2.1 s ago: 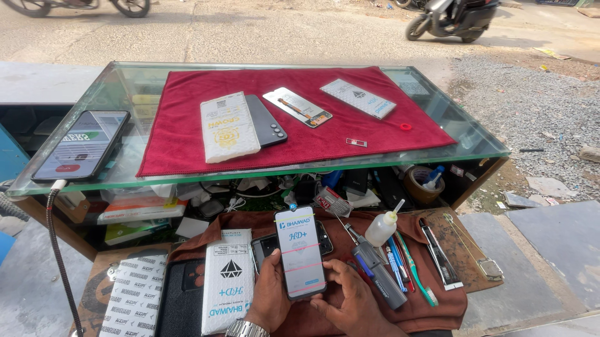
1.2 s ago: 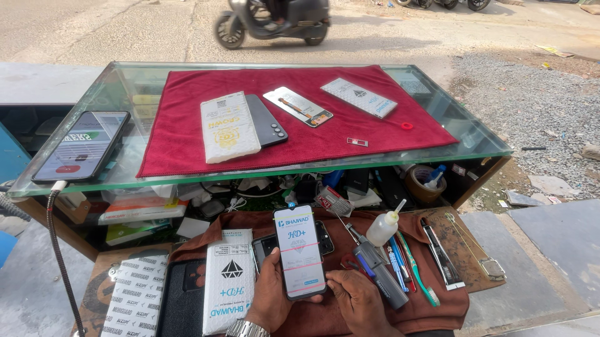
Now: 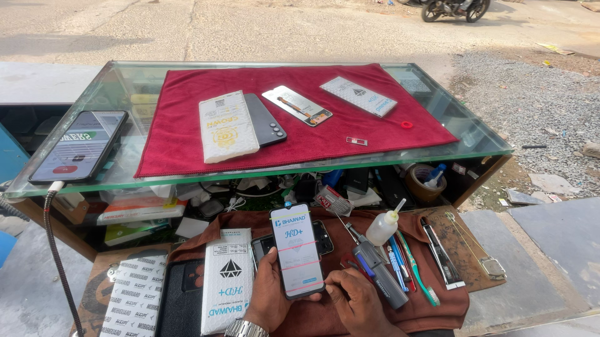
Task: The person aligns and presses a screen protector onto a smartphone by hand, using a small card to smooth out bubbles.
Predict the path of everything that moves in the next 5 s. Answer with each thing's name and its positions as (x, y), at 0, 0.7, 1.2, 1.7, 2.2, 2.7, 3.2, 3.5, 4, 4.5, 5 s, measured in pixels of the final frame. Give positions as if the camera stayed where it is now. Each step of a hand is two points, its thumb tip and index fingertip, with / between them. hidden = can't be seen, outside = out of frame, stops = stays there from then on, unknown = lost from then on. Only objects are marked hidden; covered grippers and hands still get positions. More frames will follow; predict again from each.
left hand: (272, 250)/(306, 250) (271, 250)/(307, 249) (275, 250)/(307, 250) (271, 250)/(304, 248) (271, 253)/(300, 251) (270, 255)/(301, 250) (268, 257)/(303, 251) stops
right hand: (328, 285)/(328, 283) (328, 283)/(329, 277) (323, 247)/(320, 245) (318, 249)/(316, 249) (321, 257)/(316, 242) (317, 284)/(315, 247) (312, 297)/(315, 246) (308, 300)/(317, 250) (291, 308)/(293, 263) (296, 308)/(299, 266) (295, 308)/(298, 265)

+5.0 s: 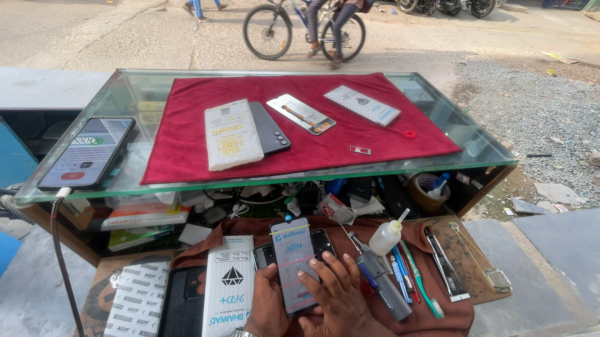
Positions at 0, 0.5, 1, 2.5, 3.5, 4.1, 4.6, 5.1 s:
left hand: (270, 266)/(300, 259) (271, 267)/(297, 260) (271, 267)/(298, 259) (271, 265)/(305, 252) (292, 270)/(302, 259) (290, 276)/(304, 261) (287, 278)/(304, 261) (286, 288)/(303, 264)
right hand: (298, 316)/(302, 273) (300, 318)/(306, 280) (301, 316)/(305, 277) (311, 301)/(314, 292) (312, 310)/(316, 281) (309, 305)/(316, 265) (306, 309)/(312, 271) (306, 313)/(310, 278)

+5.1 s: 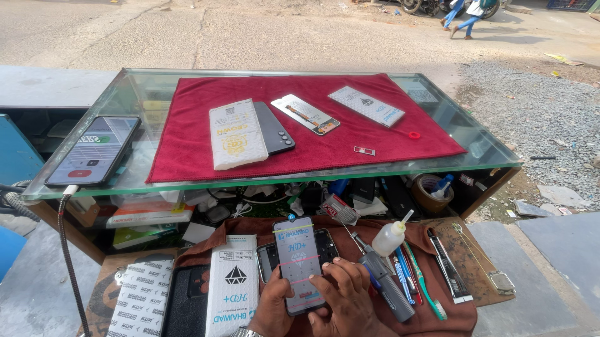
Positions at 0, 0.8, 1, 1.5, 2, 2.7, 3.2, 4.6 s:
left hand: (287, 287)/(305, 263) (280, 269)/(304, 258) (280, 268)/(301, 260) (281, 268)/(301, 259) (280, 269)/(302, 260) (281, 268)/(302, 259) (283, 268)/(307, 261) (289, 286)/(305, 263)
right hand: (308, 312)/(312, 278) (310, 312)/(315, 294) (310, 312)/(314, 295) (309, 314)/(315, 295) (308, 313)/(316, 296) (309, 311)/(315, 292) (310, 311)/(315, 291) (305, 313)/(306, 276)

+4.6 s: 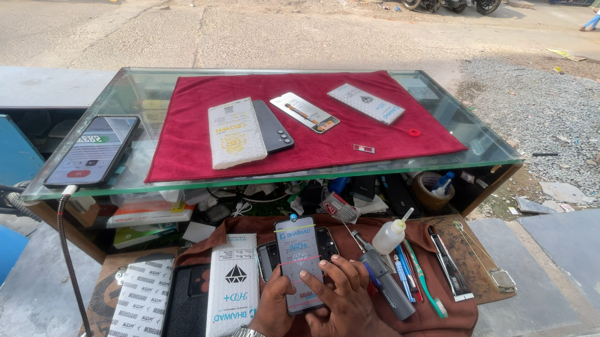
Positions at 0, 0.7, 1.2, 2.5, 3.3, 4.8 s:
left hand: (289, 286)/(305, 263) (289, 286)/(304, 260) (290, 286)/(303, 258) (286, 272)/(306, 255) (295, 277)/(309, 259) (291, 285)/(303, 258)
right hand: (305, 313)/(306, 276) (306, 314)/(308, 279) (305, 318)/(309, 284) (312, 309)/(318, 292) (307, 311)/(309, 271) (306, 318)/(308, 284)

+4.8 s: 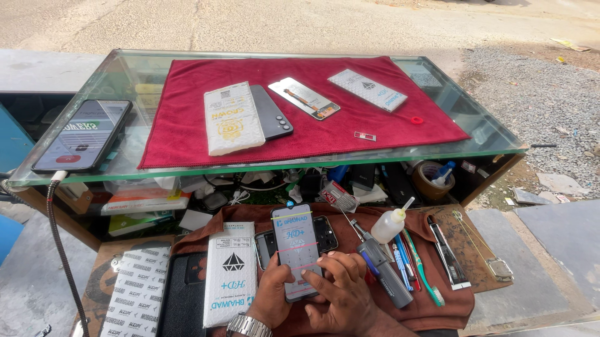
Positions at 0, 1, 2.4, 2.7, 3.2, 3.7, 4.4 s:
left hand: (290, 273)/(302, 246) (288, 252)/(306, 248) (278, 250)/(312, 244) (277, 251)/(312, 244) (261, 241)/(306, 245) (264, 242)/(306, 247) (269, 242)/(304, 244)
right hand: (305, 306)/(308, 272) (310, 303)/(318, 277) (311, 296)/(314, 284) (310, 302)/(312, 289) (311, 287)/(324, 259) (314, 288)/(323, 256) (314, 288)/(324, 250)

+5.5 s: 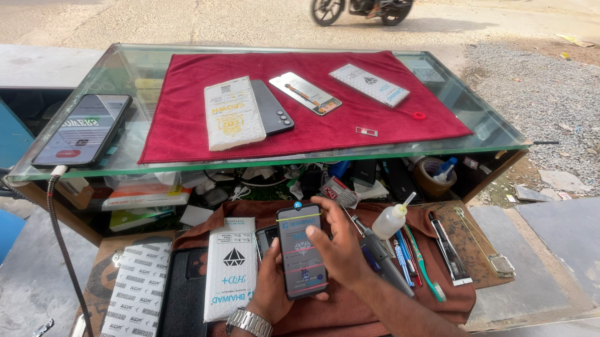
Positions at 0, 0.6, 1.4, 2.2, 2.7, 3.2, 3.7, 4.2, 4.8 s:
left hand: (273, 237)/(315, 241) (277, 237)/(320, 244) (277, 239)/(319, 241) (281, 251)/(319, 248) (279, 250)/(320, 246) (278, 250)/(318, 245) (280, 251)/(318, 247) (282, 252)/(320, 252) (275, 248)/(316, 243)
right hand: (311, 230)/(314, 201) (318, 209)/(308, 219) (323, 211)/(309, 223) (322, 216)/(304, 224) (320, 227)/(305, 222) (321, 228)/(303, 215) (316, 222)/(305, 218) (299, 214)/(301, 210) (325, 238)/(323, 224)

